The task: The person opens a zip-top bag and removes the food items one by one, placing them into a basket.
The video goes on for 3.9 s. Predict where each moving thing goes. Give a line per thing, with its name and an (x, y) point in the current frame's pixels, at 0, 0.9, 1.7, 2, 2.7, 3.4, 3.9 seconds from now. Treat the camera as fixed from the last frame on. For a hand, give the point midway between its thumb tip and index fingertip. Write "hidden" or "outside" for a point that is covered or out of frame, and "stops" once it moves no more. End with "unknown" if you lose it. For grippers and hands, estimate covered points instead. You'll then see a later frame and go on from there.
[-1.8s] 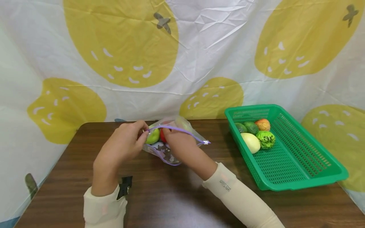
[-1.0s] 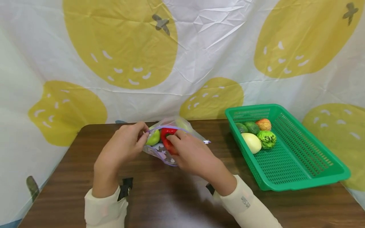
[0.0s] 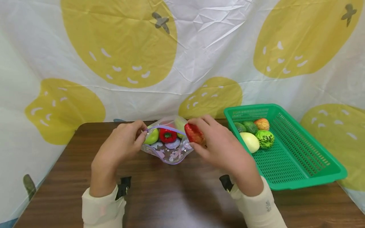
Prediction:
elongated red-orange fruit: (194, 134) (232, 120) (249, 130) (251, 137) (256, 153) (259, 161) (260, 162)
right hand: (187, 132) (221, 117) (240, 131) (242, 137) (244, 147) stops

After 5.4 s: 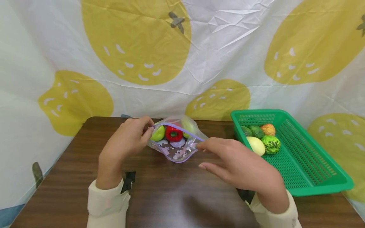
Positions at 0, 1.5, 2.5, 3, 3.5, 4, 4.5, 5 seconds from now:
clear zip-top bag with purple zipper: (179, 139) (181, 135) (182, 135) (183, 136) (181, 136) (176, 130) (177, 137) (180, 138)
red bell pepper: (174, 134) (170, 134) (170, 135) (170, 142) (171, 146) (176, 152) (196, 139) (227, 124)
right hand: (194, 154) (168, 135) (169, 134) (169, 138) (170, 140) (175, 146) (195, 138) (223, 126)

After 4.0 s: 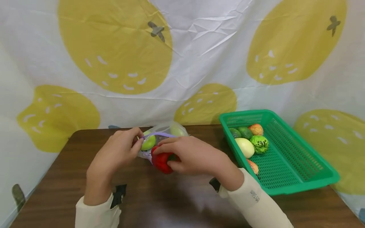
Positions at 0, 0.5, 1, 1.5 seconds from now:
clear zip-top bag with purple zipper: (164, 137) (165, 145) (168, 145) (168, 145)
red bell pepper: (164, 160) (183, 145) (212, 128) (242, 123)
right hand: (163, 154) (182, 144) (208, 130) (236, 123)

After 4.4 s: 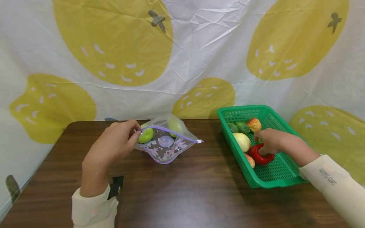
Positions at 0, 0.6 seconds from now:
bumpy green fruit with dark markings: (263, 138) (271, 144)
right hand: (249, 144) (241, 122)

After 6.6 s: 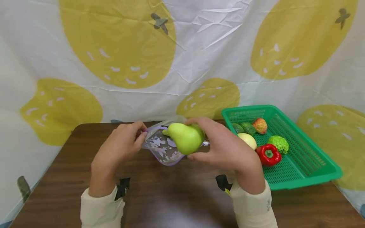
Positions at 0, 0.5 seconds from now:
clear zip-top bag with purple zipper: (165, 141) (173, 140)
green pear: (186, 137) (217, 119)
right hand: (184, 139) (215, 122)

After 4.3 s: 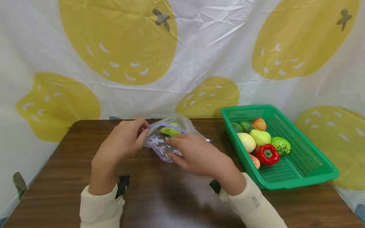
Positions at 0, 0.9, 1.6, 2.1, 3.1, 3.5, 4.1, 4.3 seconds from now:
clear zip-top bag with purple zipper: (172, 136) (180, 136) (182, 136) (181, 136) (175, 135) (171, 135) (164, 133) (165, 135)
pale green ridged chayote: (172, 130) (172, 130) (171, 133) (171, 135) (164, 140) (165, 144) (179, 143) (201, 140)
left hand: (148, 129) (156, 134) (162, 137) (161, 135) (147, 130) (146, 130) (143, 128) (142, 129)
right hand: (166, 147) (163, 136) (169, 134) (172, 128) (167, 139) (167, 141) (179, 140) (195, 135)

